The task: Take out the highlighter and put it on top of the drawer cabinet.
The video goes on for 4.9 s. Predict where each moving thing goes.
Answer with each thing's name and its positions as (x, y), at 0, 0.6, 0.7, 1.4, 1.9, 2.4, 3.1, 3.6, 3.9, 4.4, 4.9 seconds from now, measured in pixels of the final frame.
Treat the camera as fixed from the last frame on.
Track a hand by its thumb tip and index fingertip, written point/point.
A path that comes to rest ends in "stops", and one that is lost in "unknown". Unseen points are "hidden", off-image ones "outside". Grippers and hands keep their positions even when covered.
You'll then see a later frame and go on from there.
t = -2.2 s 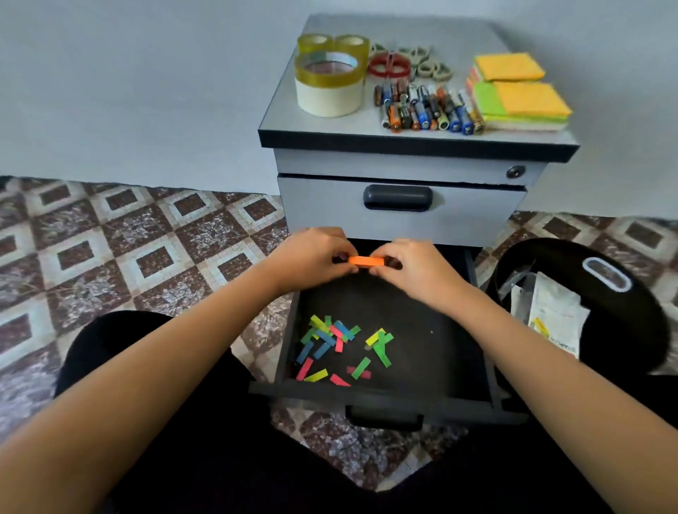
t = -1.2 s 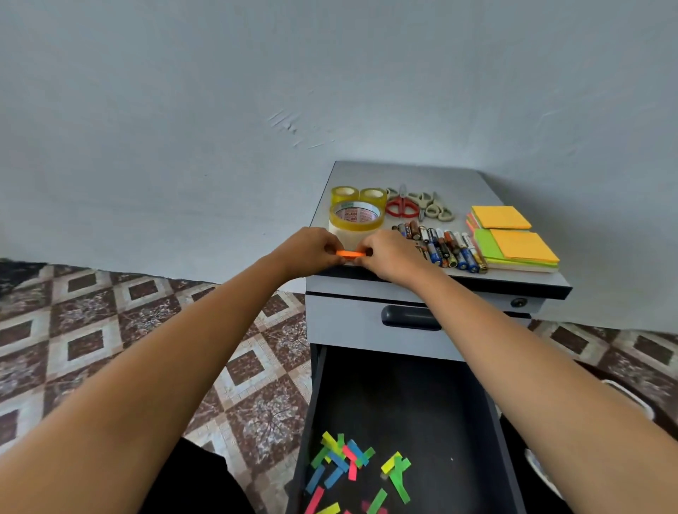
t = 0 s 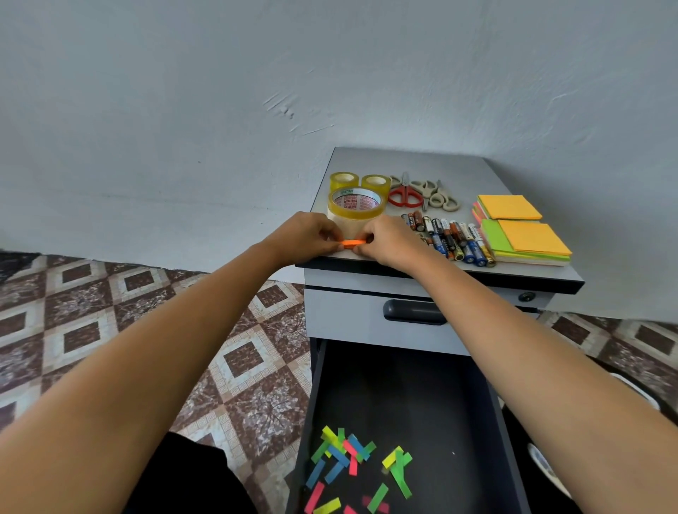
bunch of green sticky flags: (399, 474) (399, 474) (399, 474) (399, 474) (399, 474) (399, 474) (400, 472) (410, 479) (409, 477) (400, 469) (380, 495)
left hand: (342, 244)/(341, 239) (340, 244)/(339, 240) (341, 244)/(339, 240) (340, 254)/(339, 229) (374, 393)/(377, 367) (378, 453)/(378, 434) (380, 463)/(390, 452) (379, 456)/(380, 446) (402, 478)/(398, 466) (400, 471)/(392, 466) (362, 446)/(364, 448)
right hand: (354, 247)/(357, 250) (359, 244)/(358, 238) (361, 243)/(359, 237) (372, 261)/(371, 246) (400, 386)/(395, 358) (406, 455)/(398, 436) (412, 472)/(400, 456) (417, 469)/(408, 457) (416, 471)/(417, 462) (407, 472)/(404, 470) (388, 487)/(376, 480)

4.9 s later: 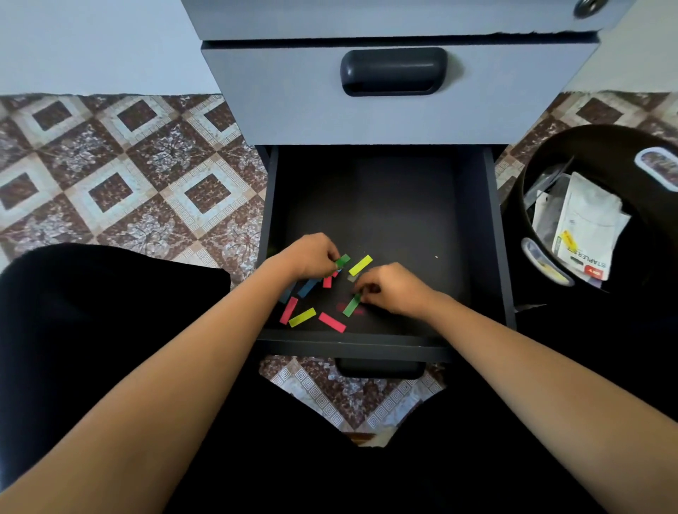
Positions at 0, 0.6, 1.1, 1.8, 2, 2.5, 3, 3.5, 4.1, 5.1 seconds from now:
bunch of green sticky flags: (355, 302) (336, 277) (363, 266) (364, 265) (363, 265) (350, 253) (330, 234) (271, 217) stops
left hand: (335, 262)/(338, 263) (330, 274)/(334, 270) (348, 261)/(351, 263) (355, 260)/(358, 262) (357, 260)/(361, 262) (346, 256)/(351, 255) (327, 231)/(330, 239) (273, 214)/(275, 219) (276, 215)/(279, 220) (280, 214)/(280, 218)
right hand: (363, 294)/(352, 290) (356, 302)/(353, 293) (362, 260)/(362, 254) (366, 253)/(364, 247) (363, 255)/(362, 252) (360, 259)/(353, 247) (351, 240)/(344, 237) (327, 257)/(321, 249) (348, 270)/(345, 257) (313, 239)/(303, 229)

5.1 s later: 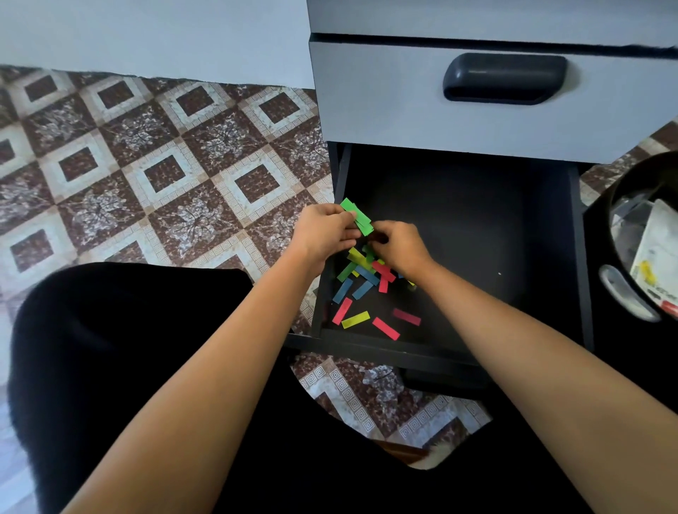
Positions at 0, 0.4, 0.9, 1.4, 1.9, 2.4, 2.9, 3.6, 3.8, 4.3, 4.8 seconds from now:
bunch of green sticky flags: (357, 216) (358, 217) (357, 216) (358, 218) (358, 216) (395, 239) (452, 269) (450, 273) (452, 274) (449, 265) (435, 265)
left hand: (351, 213)/(355, 218) (354, 214)/(356, 219) (352, 213)/(354, 219) (352, 214)/(354, 219) (353, 213)/(356, 218) (389, 233)/(394, 239) (440, 266)/(445, 268) (447, 269)/(455, 275) (449, 268)/(456, 273) (445, 264)/(450, 267) (430, 267)/(435, 262)
right hand: (374, 242)/(364, 230) (371, 254)/(371, 246) (384, 243)/(380, 240) (357, 263)/(350, 254) (369, 264)/(365, 263) (443, 240)/(446, 235) (464, 266)/(464, 260) (452, 265)/(457, 259) (458, 261)/(452, 260) (459, 264)/(451, 264) (446, 270)/(437, 257)

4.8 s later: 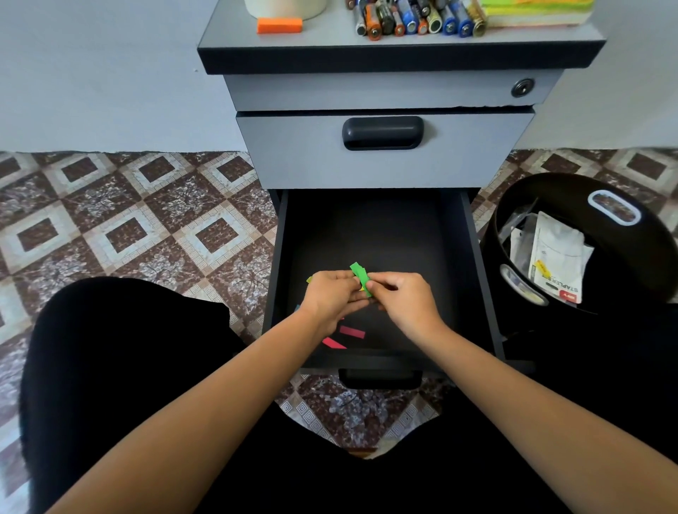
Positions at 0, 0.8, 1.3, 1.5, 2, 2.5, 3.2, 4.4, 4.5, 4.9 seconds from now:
bunch of green sticky flags: (361, 278) (371, 282) (371, 285) (368, 283) (374, 288) (367, 280) (363, 273) (276, 29) (277, 33) (283, 41)
left hand: (357, 280)/(364, 277) (353, 271)/(358, 261) (355, 274)/(360, 267) (352, 272)/(357, 266) (361, 276)/(365, 266) (354, 273)/(358, 267) (355, 275)/(357, 265) (262, 29)/(262, 15) (262, 34)/(260, 8) (257, 34)/(262, 34)
right hand: (369, 280)/(363, 271) (377, 278)/(366, 267) (378, 280)/(372, 274) (384, 287)/(379, 286) (386, 290)/(382, 286) (365, 288)/(365, 273) (365, 277)/(359, 263) (280, 20)/(282, 12) (280, 30)/(287, 26) (281, 37)/(295, 34)

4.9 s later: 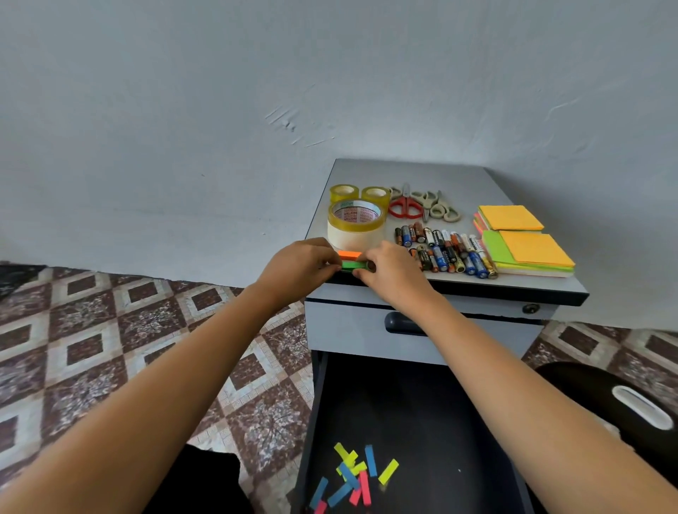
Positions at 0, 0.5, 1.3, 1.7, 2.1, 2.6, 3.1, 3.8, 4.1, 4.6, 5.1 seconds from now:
bunch of yellow sticky flags: (389, 471) (389, 471) (389, 471) (389, 471) (389, 471) (389, 471) (392, 485) (395, 475) (396, 483) (393, 485) (389, 485)
left hand: (337, 263)/(339, 261) (338, 263)/(340, 260) (334, 260)/(336, 250) (347, 335)/(350, 311) (369, 444)/(372, 417) (342, 470)/(348, 449) (337, 466)/(340, 449) (347, 468)/(351, 474) (363, 479)/(353, 468) (358, 484)/(360, 480) (365, 483)/(364, 478)
right hand: (353, 266)/(360, 260) (364, 264)/(360, 260) (367, 262)/(366, 252) (380, 332)/(378, 305) (390, 436)/(382, 409) (397, 483)/(384, 460) (406, 480)/(397, 468) (399, 477)/(395, 475) (395, 478)/(390, 473) (393, 484)/(390, 484) (389, 482)/(388, 484)

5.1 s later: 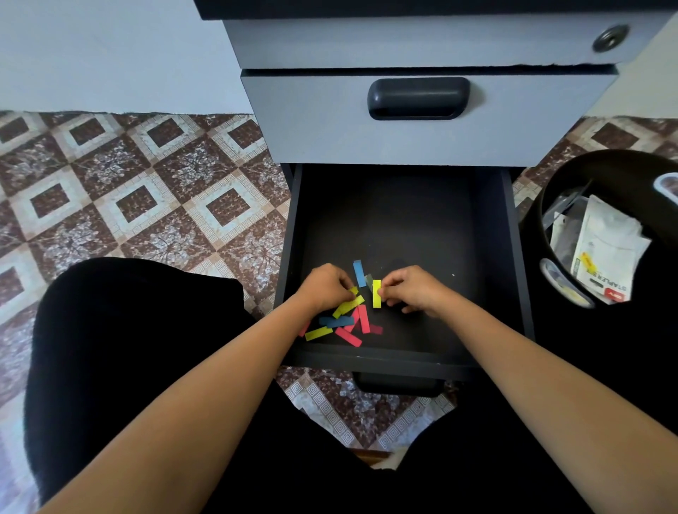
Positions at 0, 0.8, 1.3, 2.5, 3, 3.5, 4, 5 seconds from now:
bunch of yellow sticky flags: (376, 294) (362, 285) (363, 285) (360, 276) (360, 273) (363, 273) (363, 274) (365, 264)
left hand: (354, 294)/(353, 290) (369, 275)/(366, 273) (362, 273)/(360, 272) (359, 271)/(360, 265) (357, 264)/(362, 265) (359, 267)/(369, 264) (352, 264)/(357, 258) (361, 260)/(363, 258)
right hand: (378, 291)/(377, 292) (365, 286)/(365, 286) (369, 280)/(370, 287) (368, 265)/(365, 269) (364, 269)/(364, 270) (364, 265)/(360, 267) (364, 265)/(359, 269) (370, 253)/(365, 253)

